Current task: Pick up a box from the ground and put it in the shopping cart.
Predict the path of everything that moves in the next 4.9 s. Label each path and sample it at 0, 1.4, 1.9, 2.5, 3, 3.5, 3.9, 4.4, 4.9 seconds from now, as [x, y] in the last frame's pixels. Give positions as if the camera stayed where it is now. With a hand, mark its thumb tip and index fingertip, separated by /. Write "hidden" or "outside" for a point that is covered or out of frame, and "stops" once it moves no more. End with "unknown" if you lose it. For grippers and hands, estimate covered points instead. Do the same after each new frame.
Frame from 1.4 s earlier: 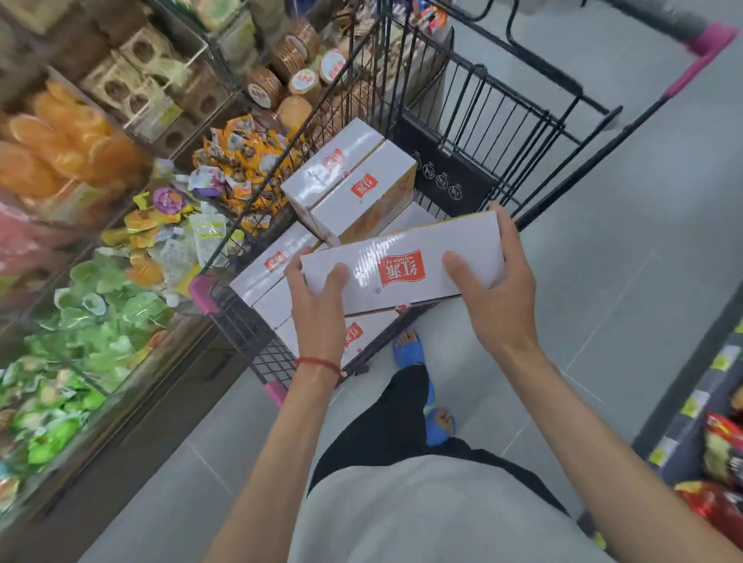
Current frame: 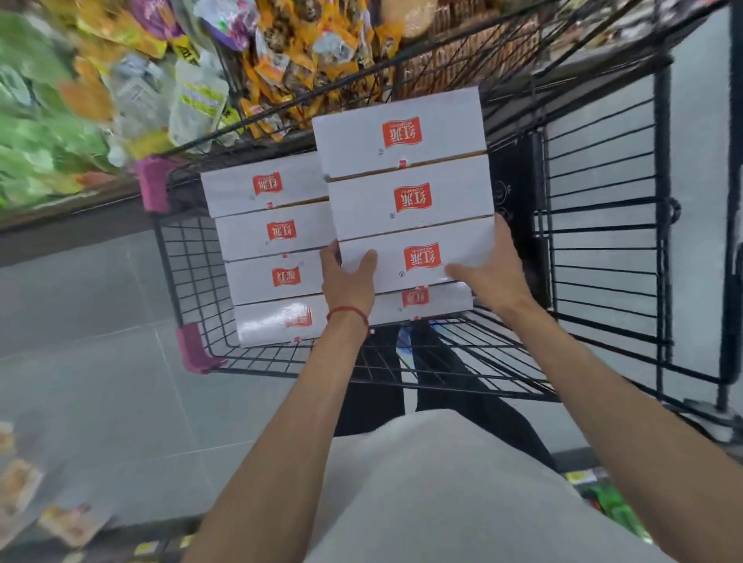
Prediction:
left hand: [371, 251]/[343, 239] [306, 425]/[291, 412] outside outside outside outside outside outside outside
right hand: [445, 270]/[477, 218] [419, 374]/[408, 340] [223, 557]/[202, 542] outside outside outside outside outside outside

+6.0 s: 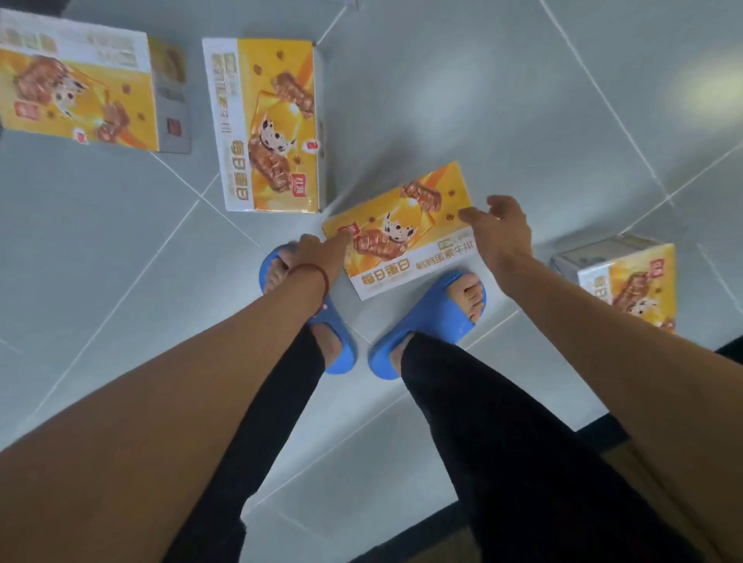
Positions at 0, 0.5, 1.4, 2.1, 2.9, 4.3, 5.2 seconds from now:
white and yellow snack box: [403, 230] [406, 234] outside hidden hidden hidden outside
left hand: [345, 224]/[318, 249] [364, 198]/[349, 222] unknown
right hand: [460, 210]/[482, 201] [435, 193]/[452, 194] unknown

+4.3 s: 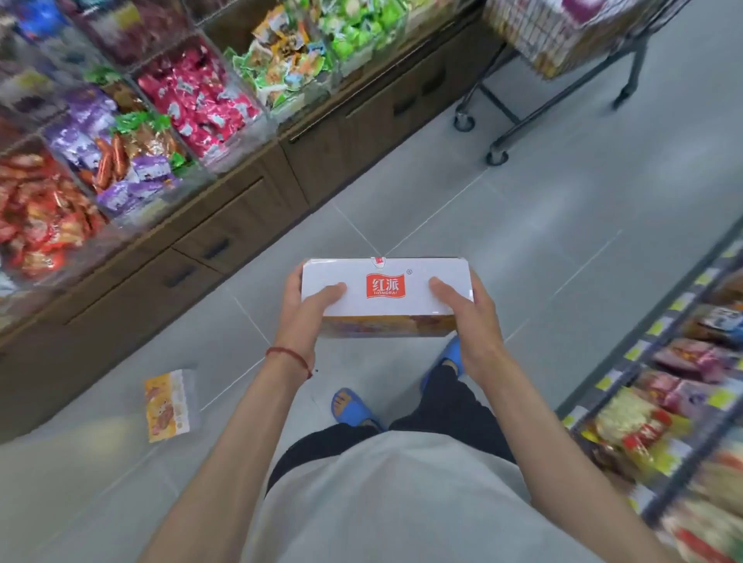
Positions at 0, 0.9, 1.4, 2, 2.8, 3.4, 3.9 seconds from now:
white and yellow snack box: [387, 295] [660, 91] outside outside outside outside outside
left hand: [342, 284]/[321, 264] [605, 82]/[587, 71] outside outside outside outside outside
right hand: [431, 282]/[442, 265] [691, 105]/[694, 103] outside outside outside outside outside

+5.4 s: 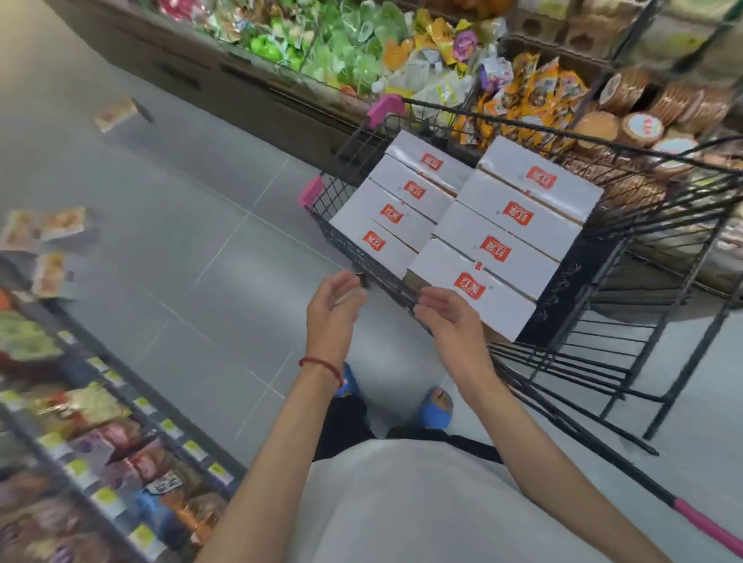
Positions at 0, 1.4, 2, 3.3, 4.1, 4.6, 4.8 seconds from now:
white and yellow snack box: [120, 115] [120, 115] [120, 115] [120, 115] [120, 115] [120, 114] [134, 124]
left hand: [362, 293]/[356, 275] outside outside outside [16, 58]/[19, 58] [84, 108]/[83, 107] [92, 109]/[101, 119]
right hand: [417, 308]/[420, 289] [7, 167]/[2, 161] outside outside [45, 36]/[43, 36] [106, 88]/[109, 89] [115, 95]/[130, 99]

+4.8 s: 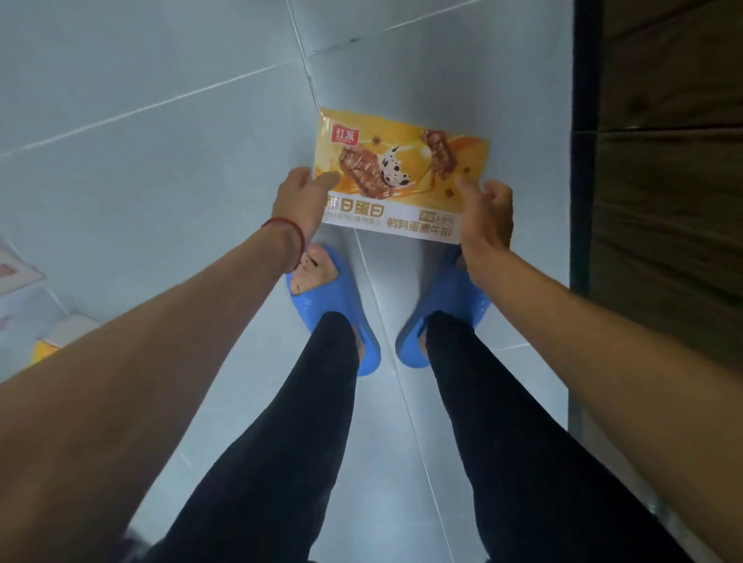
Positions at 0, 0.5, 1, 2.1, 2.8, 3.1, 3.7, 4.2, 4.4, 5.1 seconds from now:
white and yellow snack box: [401, 176] [405, 197] [415, 239] hidden hidden hidden outside outside outside outside
left hand: [339, 173]/[333, 183] [346, 153]/[341, 167] [307, 175]/[302, 212] unknown
right hand: [456, 173]/[475, 183] [453, 164]/[458, 177] [529, 201]/[558, 212] unknown

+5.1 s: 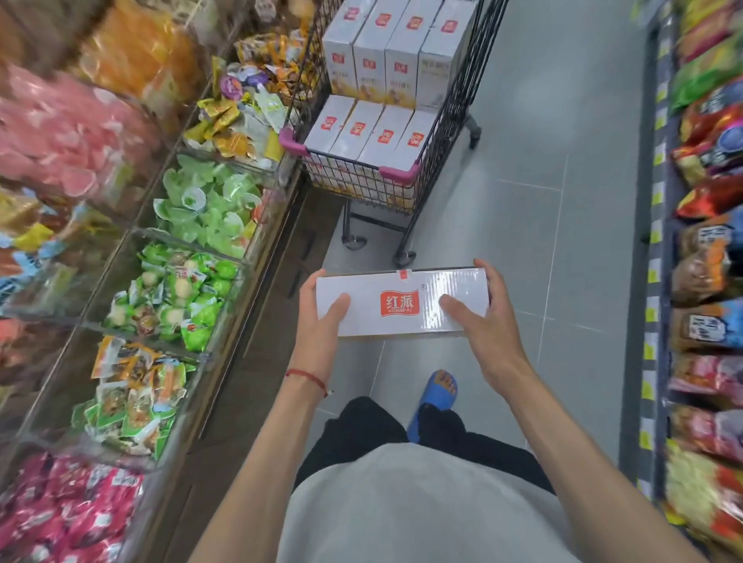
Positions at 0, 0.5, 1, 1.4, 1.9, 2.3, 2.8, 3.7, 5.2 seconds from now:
white and yellow snack box: [401, 302] [412, 148] [372, 53] [353, 30] [317, 42] [309, 59] [309, 61] [313, 35] hidden
left hand: [348, 295]/[328, 271] [365, 154]/[341, 138] [338, 74]/[312, 69] [327, 65]/[300, 70] [304, 85]/[281, 93] [303, 97]/[283, 106] [301, 108]/[284, 112] [320, 100]/[300, 108] outside
right hand: [443, 298]/[470, 261] [444, 151]/[468, 110] [400, 55]/[411, 16] [373, 33]/[367, 3] [339, 44]/[323, 24] [330, 63]/[313, 34] [337, 64]/[317, 55] [342, 64]/[325, 63] outside

